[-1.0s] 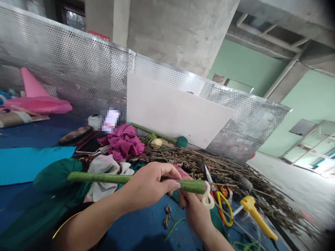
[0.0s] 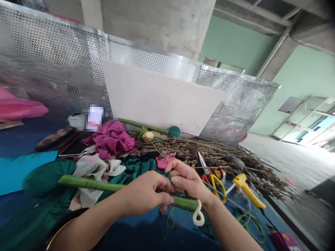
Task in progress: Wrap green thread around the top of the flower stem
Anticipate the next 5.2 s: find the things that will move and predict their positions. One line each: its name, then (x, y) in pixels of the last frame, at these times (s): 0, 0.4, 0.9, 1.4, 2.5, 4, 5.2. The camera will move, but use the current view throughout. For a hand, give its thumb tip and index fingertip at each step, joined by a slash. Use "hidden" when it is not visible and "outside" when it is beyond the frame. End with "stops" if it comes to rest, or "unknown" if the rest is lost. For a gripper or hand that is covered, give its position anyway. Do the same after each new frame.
green wrapped flower stem with fabric bud and white hook: (120, 188) (120, 187) (118, 186) (112, 181) (107, 175) (110, 180) (105, 179)
thin green thread: (171, 214) (176, 199) (181, 184) (173, 177) (171, 180) (172, 202) (171, 171)
left hand: (169, 202)/(169, 211) (171, 199)/(171, 214) (171, 196)/(173, 210) (170, 176)/(178, 170) (163, 177)/(167, 168) (167, 181)/(167, 189) (165, 168)/(171, 165)
right hand: (172, 179)/(168, 173) (178, 179)/(173, 175) (184, 174)/(185, 184) (176, 185)/(176, 192) (174, 194)/(169, 197) (176, 173)/(173, 181) (175, 184)/(172, 178)

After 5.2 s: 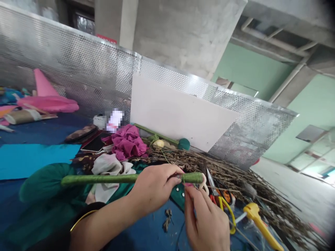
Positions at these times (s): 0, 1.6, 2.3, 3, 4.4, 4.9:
green wrapped flower stem with fabric bud and white hook: (125, 178) (127, 180) (128, 177) (128, 179) (134, 189) (132, 188)
thin green thread: (184, 183) (179, 221) (181, 186) (183, 190) (183, 208) (187, 208)
left hand: (179, 179)/(184, 177) (181, 189)/(177, 187) (177, 185)/(181, 181) (178, 191)/(181, 185) (179, 208)/(180, 217) (182, 205)/(183, 208)
right hand: (188, 197)/(185, 190) (183, 189)/(178, 190) (186, 191)/(184, 208) (179, 192)/(186, 204) (184, 194)/(187, 201) (191, 194)/(191, 203)

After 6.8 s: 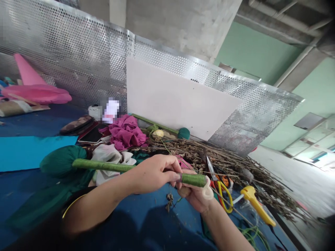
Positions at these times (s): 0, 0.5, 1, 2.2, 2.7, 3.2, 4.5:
green wrapped flower stem with fabric bud and white hook: (130, 169) (131, 175) (133, 178) (127, 167) (126, 165) (128, 170) (128, 171)
thin green thread: (179, 199) (179, 185) (182, 197) (183, 173) (182, 173) (180, 180) (184, 175)
left hand: (181, 177)/(181, 179) (178, 190)/(178, 182) (180, 198)/(176, 207) (175, 167)/(178, 160) (175, 165)/(176, 157) (178, 180)/(178, 174) (179, 172)/(181, 173)
right hand: (178, 180)/(179, 187) (179, 182)/(184, 188) (181, 185)/(187, 193) (188, 183)/(183, 193) (183, 181)/(178, 187) (180, 179)/(180, 185) (192, 183)/(187, 189)

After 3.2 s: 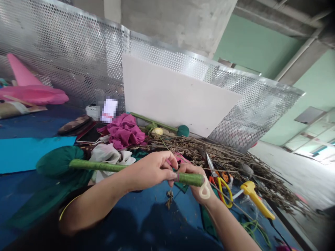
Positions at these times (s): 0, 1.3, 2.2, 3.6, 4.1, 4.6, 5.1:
green wrapped flower stem with fabric bud and white hook: (126, 169) (127, 170) (125, 165) (129, 173) (130, 174) (126, 168) (126, 167)
thin green thread: (178, 178) (183, 172) (180, 170) (177, 182) (179, 185) (184, 168) (182, 168)
left hand: (176, 177)/(176, 172) (178, 170)/(180, 171) (176, 165)/(180, 164) (175, 188)/(177, 186) (176, 191)/(174, 197) (176, 167)/(180, 166) (176, 166)/(180, 163)
right hand: (179, 176)/(179, 183) (191, 180)/(186, 186) (181, 177)/(177, 186) (177, 182)/(174, 187) (182, 177)/(181, 184) (193, 175)/(186, 178) (186, 179)/(182, 185)

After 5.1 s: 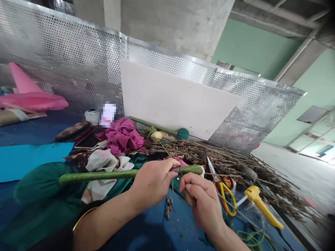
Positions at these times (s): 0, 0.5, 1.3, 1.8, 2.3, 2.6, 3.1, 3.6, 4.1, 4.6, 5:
green wrapped flower stem with fabric bud and white hook: (123, 174) (123, 172) (124, 174) (125, 179) (129, 183) (128, 181) (124, 174) (124, 173) (122, 174) (126, 182) (128, 184)
thin green thread: (181, 175) (180, 176) (175, 184) (175, 186) (180, 191) (181, 185) (180, 177) (178, 179) (176, 182) (175, 187) (179, 193)
left hand: (175, 172)/(179, 169) (172, 171)/(176, 163) (176, 176)/(179, 166) (177, 193)/(179, 181) (177, 203)/(176, 205) (177, 191)/(179, 195) (173, 174)/(178, 171) (174, 175)/(175, 171) (173, 175)/(175, 166) (177, 196)/(178, 184) (178, 202)/(176, 204)
right hand: (185, 187)/(182, 193) (183, 186)/(174, 195) (178, 180)/(171, 188) (177, 191)/(175, 193) (182, 185)/(183, 190) (185, 181)/(189, 190) (185, 184)/(181, 194) (183, 192)/(178, 196) (180, 184)/(172, 188) (178, 186)/(178, 190) (180, 187)/(182, 191)

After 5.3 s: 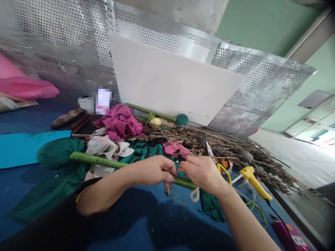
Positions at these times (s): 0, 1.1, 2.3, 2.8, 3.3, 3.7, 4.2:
green wrapped flower stem with fabric bud and white hook: (125, 166) (117, 156) (116, 159) (120, 160) (124, 163) stops
thin green thread: (177, 172) (174, 155) (167, 173) (171, 165) (174, 168) (173, 168) (177, 169)
left hand: (172, 182)/(174, 183) (169, 153)/(173, 154) (166, 168)/(166, 165) (171, 171)/(169, 175) (174, 175)/(167, 188) (173, 179)/(164, 191) (168, 179)/(169, 184)
right hand: (180, 167)/(185, 173) (179, 164)/(174, 170) (170, 163)/(171, 167) (173, 165)/(174, 171) (173, 164)/(179, 172) (171, 164)/(177, 174) (182, 166)/(181, 173)

